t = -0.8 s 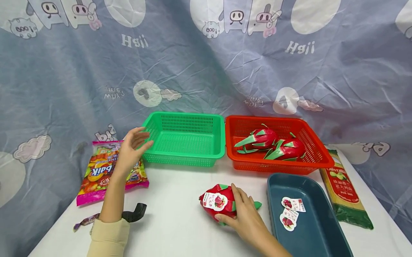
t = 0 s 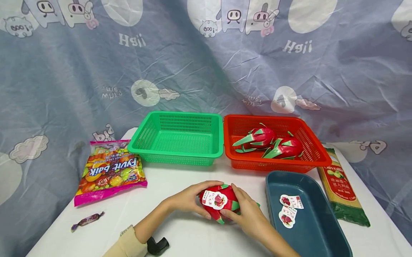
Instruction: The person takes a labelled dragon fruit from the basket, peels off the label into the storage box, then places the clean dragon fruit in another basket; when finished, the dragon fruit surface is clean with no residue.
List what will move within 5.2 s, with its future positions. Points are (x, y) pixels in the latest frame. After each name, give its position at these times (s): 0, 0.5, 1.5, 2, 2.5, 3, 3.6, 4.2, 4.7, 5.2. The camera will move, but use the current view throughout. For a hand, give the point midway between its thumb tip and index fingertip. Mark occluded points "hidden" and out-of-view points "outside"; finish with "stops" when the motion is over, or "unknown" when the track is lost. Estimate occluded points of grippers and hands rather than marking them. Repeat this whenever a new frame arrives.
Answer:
white fruit label sticker: (214, 200) (216, 202) (216, 202) (216, 202) (216, 205) (217, 207) (218, 207) (217, 207) (219, 209) (220, 211)
left hand: (221, 201) (222, 203) (222, 203) (223, 203) (224, 206) (226, 208) stops
right hand: (231, 197) (232, 199) (226, 201) (226, 199) (229, 202) (231, 203) (230, 201) (229, 203) (228, 208) (229, 210)

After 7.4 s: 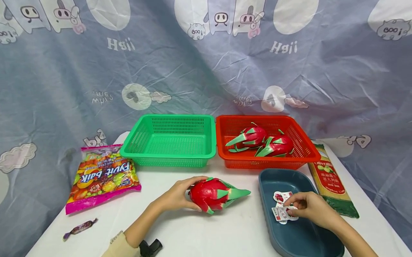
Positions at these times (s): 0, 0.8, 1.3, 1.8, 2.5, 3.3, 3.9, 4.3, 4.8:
red dragon fruit: (210, 194) (211, 195) (212, 195) (212, 195) (211, 195) (210, 193) (229, 130) (245, 126) (248, 139)
white fruit label sticker: (285, 213) (287, 224) stops
left hand: (209, 195) (209, 195) (209, 195) (209, 195) (209, 195) (208, 191) (225, 132) (244, 126) (249, 134)
right hand: (291, 211) (292, 221) (293, 221) (296, 218) (326, 141) (315, 149) stops

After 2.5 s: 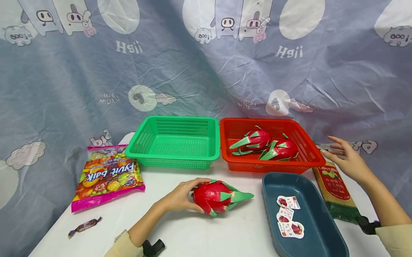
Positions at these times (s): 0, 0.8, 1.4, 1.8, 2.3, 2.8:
red dragon fruit: (214, 197) (213, 195) (233, 133) (249, 129) (252, 142) (253, 145)
left hand: (212, 197) (211, 193) (230, 135) (248, 129) (253, 137) (252, 145)
right hand: (331, 146) (319, 154) stops

